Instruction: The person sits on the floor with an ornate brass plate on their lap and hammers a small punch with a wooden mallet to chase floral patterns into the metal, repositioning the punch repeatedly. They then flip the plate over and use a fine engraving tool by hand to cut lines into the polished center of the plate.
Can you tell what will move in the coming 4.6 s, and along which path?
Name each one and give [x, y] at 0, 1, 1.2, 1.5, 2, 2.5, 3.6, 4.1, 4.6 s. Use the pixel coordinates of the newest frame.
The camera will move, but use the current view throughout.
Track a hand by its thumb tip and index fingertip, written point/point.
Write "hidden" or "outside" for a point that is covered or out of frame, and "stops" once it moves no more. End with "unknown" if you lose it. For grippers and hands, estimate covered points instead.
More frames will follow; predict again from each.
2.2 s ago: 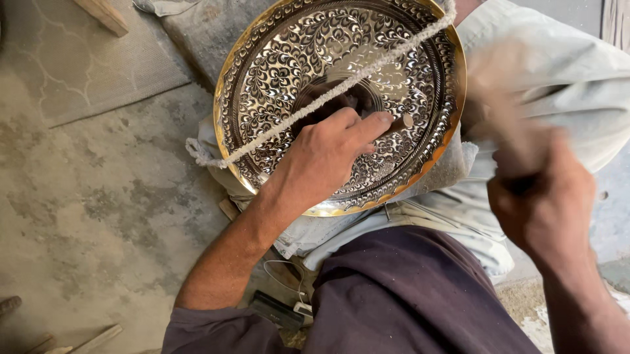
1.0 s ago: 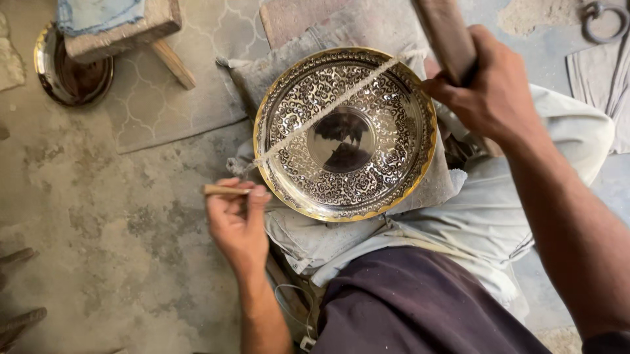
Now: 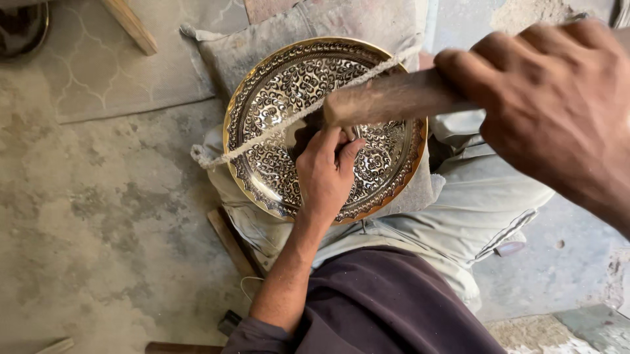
flat wooden mallet: [418, 94] [431, 109] [424, 108] [452, 73] [429, 109] [501, 95] [459, 127] [531, 139] [522, 164]
small metal punch: [348, 132] [358, 134] [359, 135] [357, 133] [356, 137] [359, 139] [373, 143] [382, 149] [383, 157]
left hand: [363, 138]/[348, 129] [371, 144]/[357, 128] [370, 146]/[357, 129] [367, 149]/[356, 127] [365, 153]/[358, 128] [363, 158]/[360, 129] [365, 163]/[373, 133] [366, 167]/[378, 143] [357, 171]/[375, 148]
right hand: [483, 83]/[451, 39] [500, 124]/[475, 69] [500, 119]/[475, 74] [495, 120]/[475, 78] [491, 131]/[479, 75] [488, 140]/[469, 87] [494, 164]/[474, 138] [488, 177]/[502, 140] [469, 202]/[489, 151]

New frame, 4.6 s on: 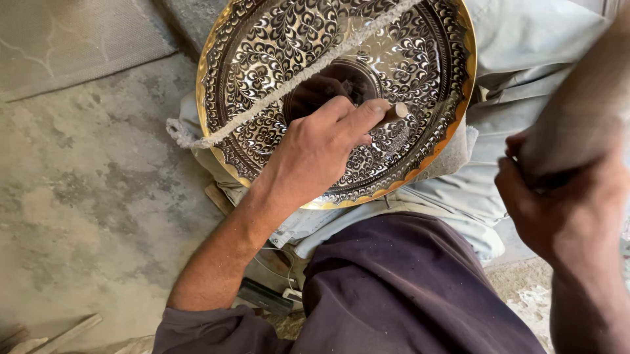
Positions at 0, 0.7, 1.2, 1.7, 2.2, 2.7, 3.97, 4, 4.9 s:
ornate brass plate: [335, 88] [335, 88] [335, 88] [335, 88] [351, 83] [369, 94] [387, 107] stops
flat wooden mallet: [581, 113] [461, 143] [547, 158] [457, 169] [501, 77] outside [465, 60] [462, 58] [466, 74]
small metal punch: [395, 113] [392, 125] [403, 133] [403, 144] [208, 134] [189, 156] [366, 95] [364, 92] [374, 99]
left hand: [364, 131]/[386, 102] [360, 136]/[388, 115] [357, 137]/[390, 122] [362, 140]/[396, 130] [228, 145]/[210, 132] [232, 151]/[208, 141] [383, 103]/[365, 100] [383, 103]/[365, 99] [387, 113]/[374, 97]
right hand: [503, 162]/[538, 99] [499, 182]/[536, 136] [481, 206]/[519, 152] [471, 213]/[494, 165] [448, 117]/[499, 65] outside [516, 70]/[511, 12] [521, 71]/[519, 10] [547, 88]/[543, 27]

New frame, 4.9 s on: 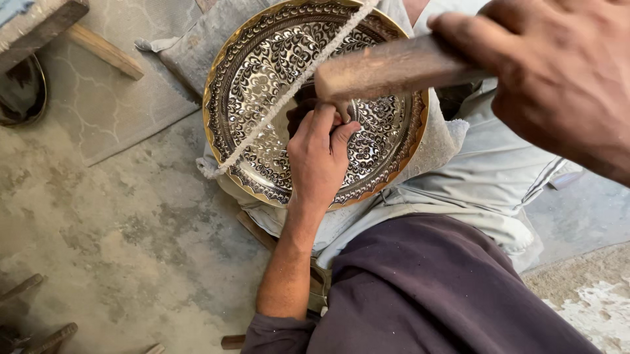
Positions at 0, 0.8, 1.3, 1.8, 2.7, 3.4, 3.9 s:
flat wooden mallet: [408, 67] [498, 60] [429, 102] [514, 91] [464, 116] [449, 149] [494, 156]
small metal punch: [343, 110] [352, 115] [355, 126] [361, 125] [376, 133] [385, 139] [390, 145]
left hand: [358, 121]/[342, 108] [361, 132]/[351, 103] [359, 140]/[353, 111] [361, 145]/[357, 115] [354, 151]/[370, 125] [350, 152]/[375, 134] [358, 155]/[378, 137]
right hand: [497, 62]/[464, 6] [514, 95]/[483, 39] [518, 125]/[492, 56] [511, 127]/[492, 65] [500, 152]/[505, 111] [476, 191]/[493, 144] [468, 193]/[505, 151]

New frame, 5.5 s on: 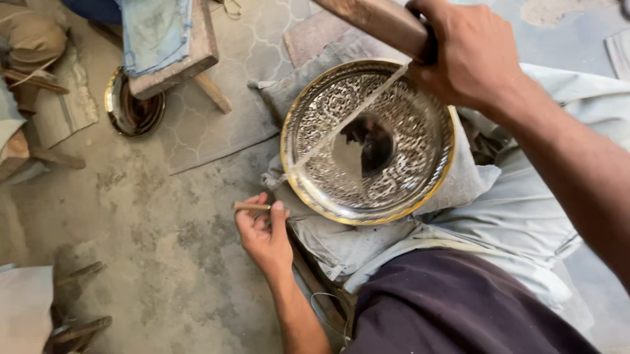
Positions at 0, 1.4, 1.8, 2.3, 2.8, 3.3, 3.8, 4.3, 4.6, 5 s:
flat wooden mallet: [386, 24] [468, 73] [519, 86] [467, 120] [542, 117] [471, 144] [540, 140] [552, 146] [467, 175] [512, 173]
small metal punch: [253, 206] [386, 144] [392, 149] [397, 157] [401, 160] [400, 170] [407, 169] [410, 171] [406, 175] [416, 176]
left hand: [280, 197]/[261, 189] [401, 157]/[387, 145] [404, 163]/[392, 138] [403, 170]/[396, 144] [404, 179]/[399, 152] [404, 185]/[402, 160] [400, 186]/[404, 159] [398, 189]/[406, 165] [399, 192]/[407, 166] [398, 192]/[409, 169]
right hand: [400, 64]/[402, 2] [507, 97]/[495, 72] [507, 101]/[501, 90] [508, 117]/[508, 110] [522, 134]/[518, 123] [511, 153]/[502, 135] [510, 158]/[513, 140] [496, 175]/[507, 166] [506, 186]/[515, 173] [503, 206]/[501, 185]

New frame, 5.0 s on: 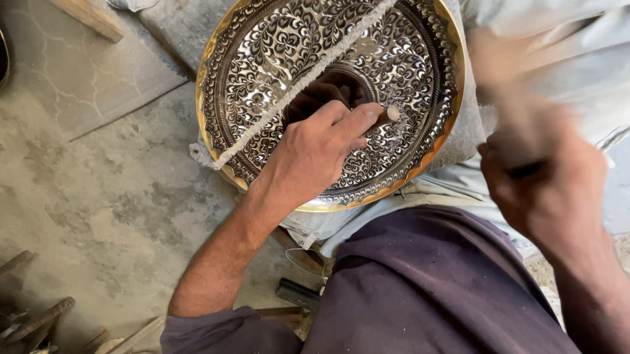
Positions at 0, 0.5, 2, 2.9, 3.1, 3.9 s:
flat wooden mallet: [512, 103] [464, 127] hidden outside outside [483, 32]
small metal punch: [387, 116] [393, 122] [194, 184] [348, 68] [354, 68] [369, 77]
left hand: [364, 140]/[378, 109] [361, 140]/[383, 111] [236, 175]/[212, 168] [373, 85]/[351, 71] [375, 87]/[354, 66] [381, 99]/[367, 68]
right hand: [493, 147]/[497, 122] [483, 155]/[516, 125] unknown

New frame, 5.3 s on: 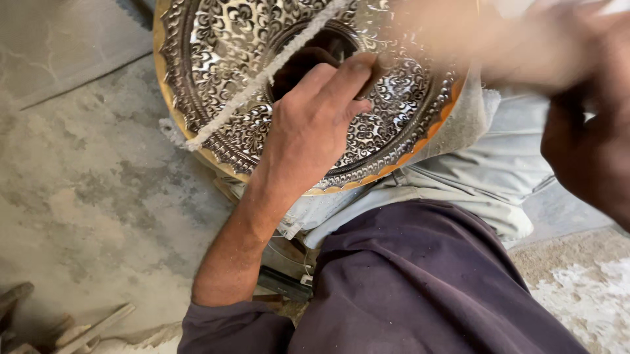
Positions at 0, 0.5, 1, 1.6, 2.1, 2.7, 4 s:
ornate brass plate: [314, 57] [314, 57] [314, 57] [314, 57] [314, 57] [314, 57] [343, 28]
flat wooden mallet: [492, 44] [501, 41] [568, 85] [578, 99] [531, 107] [467, 130] outside
small metal punch: [375, 75] [384, 75] [391, 81] [394, 92] [403, 97] [404, 110] [146, 134]
left hand: [368, 97]/[376, 58] [363, 103]/[380, 65] [365, 108]/[384, 70] [356, 109]/[383, 78] [351, 106]/[388, 84] [351, 112]/[393, 95] [200, 127]/[166, 114]
right hand: [553, 84]/[550, 33] [538, 97]/[555, 44] [522, 123]/[528, 72] [498, 147]/[550, 89] [494, 168]/[559, 112] [479, 179]/[534, 136] outside

